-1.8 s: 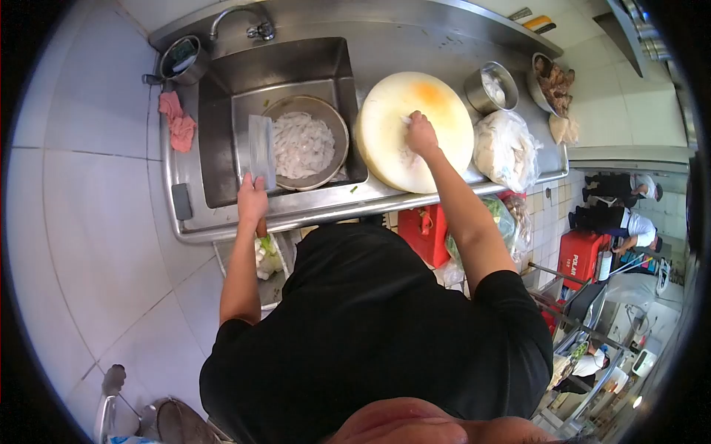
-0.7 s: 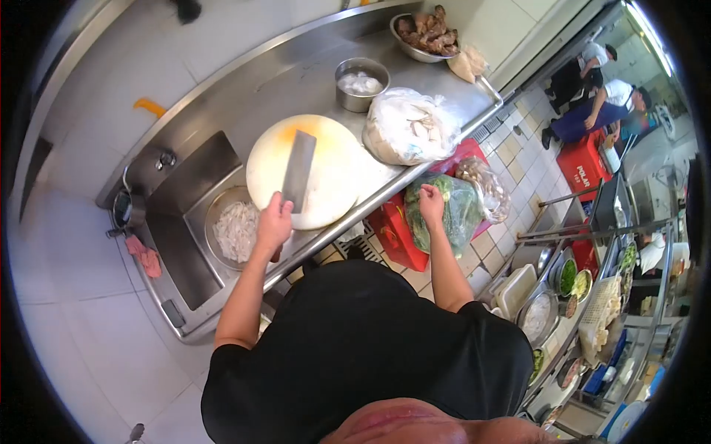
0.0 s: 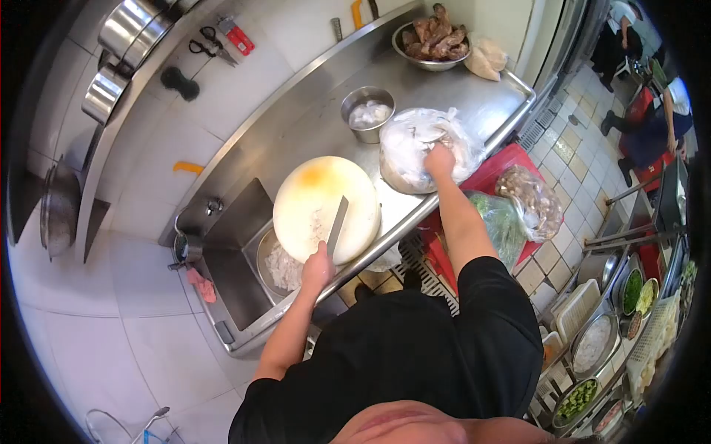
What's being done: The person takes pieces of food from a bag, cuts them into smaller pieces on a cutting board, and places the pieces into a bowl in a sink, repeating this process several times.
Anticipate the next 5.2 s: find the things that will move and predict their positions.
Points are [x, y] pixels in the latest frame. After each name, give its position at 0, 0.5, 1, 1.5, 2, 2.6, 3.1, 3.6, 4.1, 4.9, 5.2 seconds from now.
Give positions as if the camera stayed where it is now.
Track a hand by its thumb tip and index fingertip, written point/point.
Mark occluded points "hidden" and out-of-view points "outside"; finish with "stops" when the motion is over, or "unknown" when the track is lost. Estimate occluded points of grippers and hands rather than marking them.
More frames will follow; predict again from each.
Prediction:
steel cleaver: [337, 228] [335, 227] [295, 229] [282, 231] [315, 208] [322, 209] [310, 224] [305, 248] [304, 265] [327, 230] [318, 264]
white squid piece: hidden [457, 140] [322, 158] [329, 222] [331, 222] [331, 225] [328, 226] [331, 227] [333, 225] [339, 233] [336, 227]
left hand: [330, 254]/[322, 247] [328, 254]/[321, 242] [289, 244]/[285, 235] [276, 255]/[275, 246] [305, 237]/[304, 227] [307, 236]/[307, 226] [298, 251]/[298, 242] [291, 271]/[292, 263] [292, 287]/[290, 276] [312, 257]/[310, 248] [303, 286]/[301, 276]
right hand: [428, 151]/[435, 150] [454, 134]/[464, 131] [319, 154]/[323, 146] [348, 238]/[341, 235] [325, 228]/[325, 215] [328, 230]/[330, 219] [330, 229]/[328, 217] [336, 229]/[337, 219] [341, 232]/[344, 222] [346, 231]/[348, 226] [350, 230]/[353, 229]

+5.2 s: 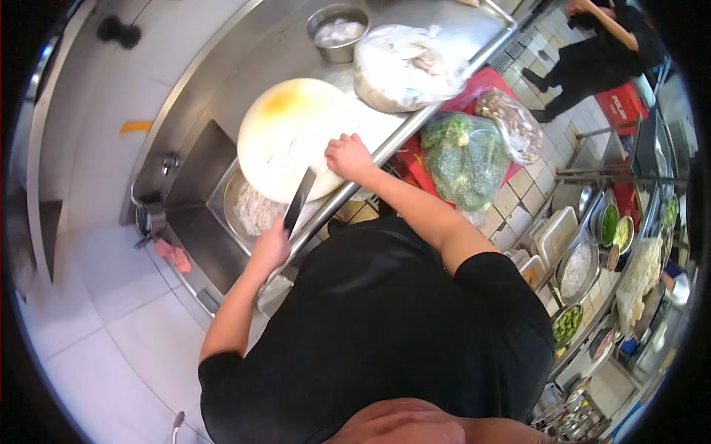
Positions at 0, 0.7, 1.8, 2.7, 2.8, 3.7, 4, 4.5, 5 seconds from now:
steel cleaver: [299, 201] [269, 157] [264, 161] [265, 162] [267, 161] [296, 156] [297, 146] [298, 143] [291, 175]
white squid piece: hidden [427, 69] [285, 140] [287, 146] [312, 153] [312, 159] stops
left hand: [287, 230]/[282, 219] [268, 182]/[260, 175] [267, 186]/[258, 179] [268, 185]/[259, 180] [268, 185]/[259, 181] [288, 192]/[286, 182] [289, 185]/[285, 175] [294, 181]/[288, 168] [282, 213]/[278, 201]
right hand: [331, 157]/[334, 156] [419, 75]/[431, 67] [282, 128]/[290, 127] [297, 131]/[301, 126] [321, 140]/[323, 127] [311, 167]/[307, 149] [311, 167]/[307, 149] [315, 165]/[311, 149] [321, 167]/[314, 150]

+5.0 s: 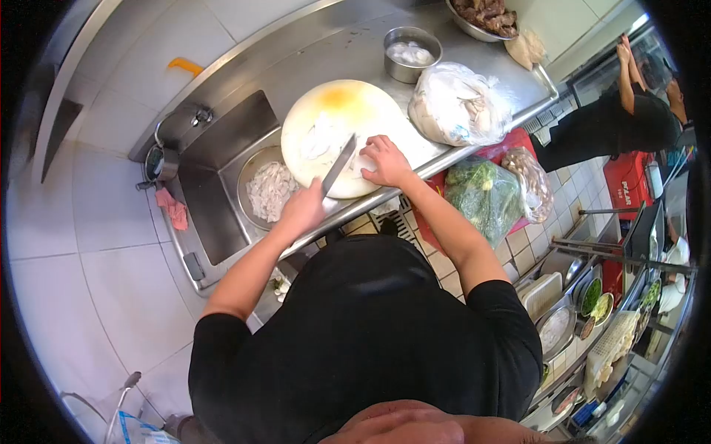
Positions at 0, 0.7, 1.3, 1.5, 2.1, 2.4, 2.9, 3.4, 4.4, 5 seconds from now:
steel cleaver: [339, 165] [350, 158] [345, 173] [375, 137] [379, 140] [338, 201] [342, 195] [373, 163] [318, 155] [315, 155]
white squid piece: [359, 162] [362, 164] [363, 158] [364, 158] [370, 158] [369, 157] [372, 158] [358, 142] hidden hidden
white squid piece: hidden hidden hidden hidden hidden hidden hidden hidden [394, 89] [355, 149]
left hand: [318, 199]/[316, 186] [331, 189]/[329, 177] [327, 204]/[323, 194] [352, 170]/[352, 158] [361, 167]/[357, 158] [321, 225]/[316, 213] [322, 219]/[317, 211] [360, 182]/[352, 176] [308, 173]/[304, 163] [305, 176]/[302, 169]
right hand: [365, 168]/[363, 151] [368, 164]/[368, 146] [372, 162]/[373, 149] [371, 161]/[373, 150] [377, 161]/[380, 151] [382, 163]/[384, 157] [384, 164]/[386, 161] [465, 102]/[471, 82] [404, 71]/[402, 75] [369, 171]/[360, 161]

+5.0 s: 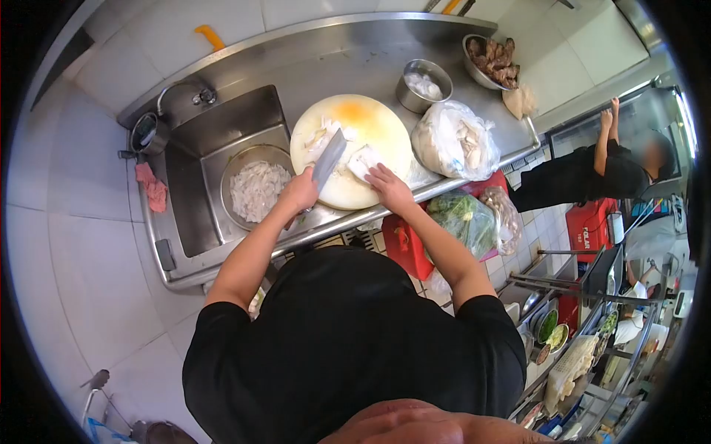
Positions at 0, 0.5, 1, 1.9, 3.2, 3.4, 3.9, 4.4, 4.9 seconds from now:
steel cleaver: [328, 161] [364, 152] [334, 176] [372, 162] [380, 170] [336, 206] [371, 185] [361, 198] [378, 135]
white squid piece: [364, 163] [367, 167] [364, 166] [366, 175] [375, 178] [373, 176] [381, 178] stops
left hand: [314, 180]/[311, 172] [337, 175]/[337, 166] [304, 199]/[307, 186] [345, 185]/[346, 174] [356, 190]/[354, 182] [318, 224]/[314, 214] [356, 207]/[350, 198] [349, 222]/[341, 213] [368, 158]/[359, 151]
right hand: [374, 186]/[367, 175] [365, 168]/[368, 160] [364, 174]/[368, 162] [368, 179]/[372, 169] [379, 183]/[383, 176] [380, 184]/[383, 179] [384, 183]/[386, 178] [386, 185]/[389, 181] [462, 143]/[467, 140]

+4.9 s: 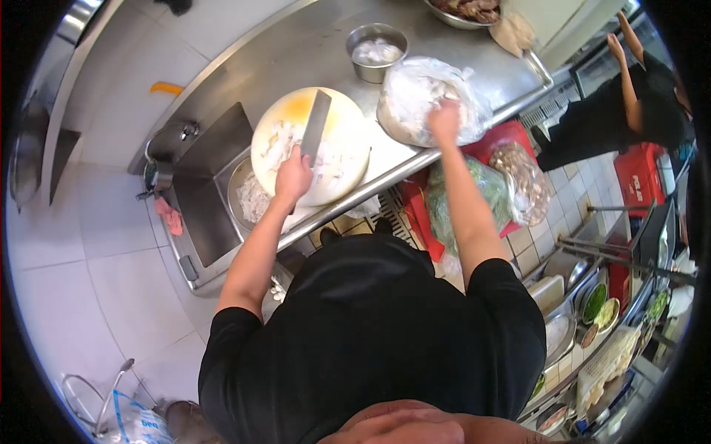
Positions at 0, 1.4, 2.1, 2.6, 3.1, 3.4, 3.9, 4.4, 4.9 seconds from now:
steel cleaver: [314, 128] [282, 168] [300, 179] [323, 151] [305, 170] [305, 194] [326, 165] [331, 164] [327, 177]
white squid piece: hidden [324, 169] [320, 173] [322, 175] [319, 177] [327, 178] [327, 180] [331, 178] [338, 176]
left hand: [307, 156]/[300, 150] [270, 189]/[270, 180] [286, 208]/[285, 196] [302, 175]/[300, 168] [286, 200]/[286, 189] [289, 224]/[287, 213] [308, 188]/[305, 182] [313, 191]/[310, 183] [311, 201]/[306, 194]
right hand: [434, 103]/[441, 98] [342, 150]/[348, 139] [321, 171]/[324, 157] [321, 176]/[324, 163] [323, 176]/[326, 163] [327, 179]/[331, 167] [330, 181]/[334, 170] [339, 180]/[342, 170] [341, 178]/[343, 171]

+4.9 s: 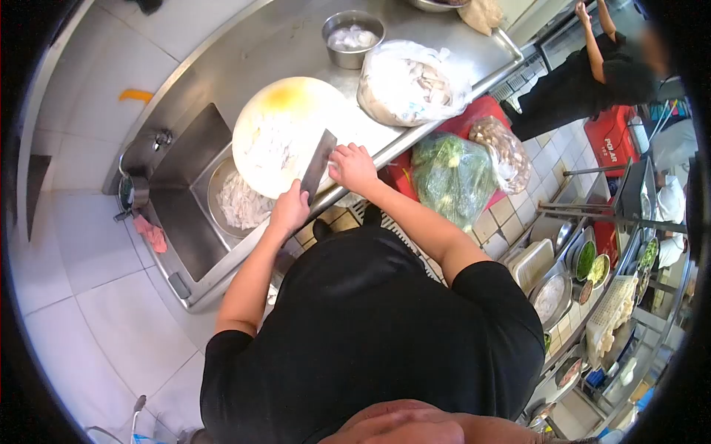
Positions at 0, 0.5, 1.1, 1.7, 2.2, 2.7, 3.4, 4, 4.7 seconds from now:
steel cleaver: [318, 165] [304, 168] [302, 161] [302, 164] [290, 171] [284, 167] [297, 154] [306, 153] [289, 210]
white squid piece: hidden hidden hidden [432, 86] [432, 85] [311, 104] [312, 165] stops
left hand: [304, 192]/[298, 186] [290, 194]/[282, 191] [289, 187]/[282, 185] [291, 186]/[286, 181] [279, 190]/[277, 189] [274, 185]/[273, 184] [288, 189]/[284, 177] [290, 191]/[289, 177] [276, 242]/[273, 233]
right hand: [333, 165]/[334, 158] [337, 168]/[337, 161] [338, 169]/[338, 164] [425, 95]/[438, 95] [424, 85]/[433, 80] [318, 92]/[321, 87] [310, 173]/[309, 155] [315, 171]/[316, 157] [320, 169]/[323, 155]

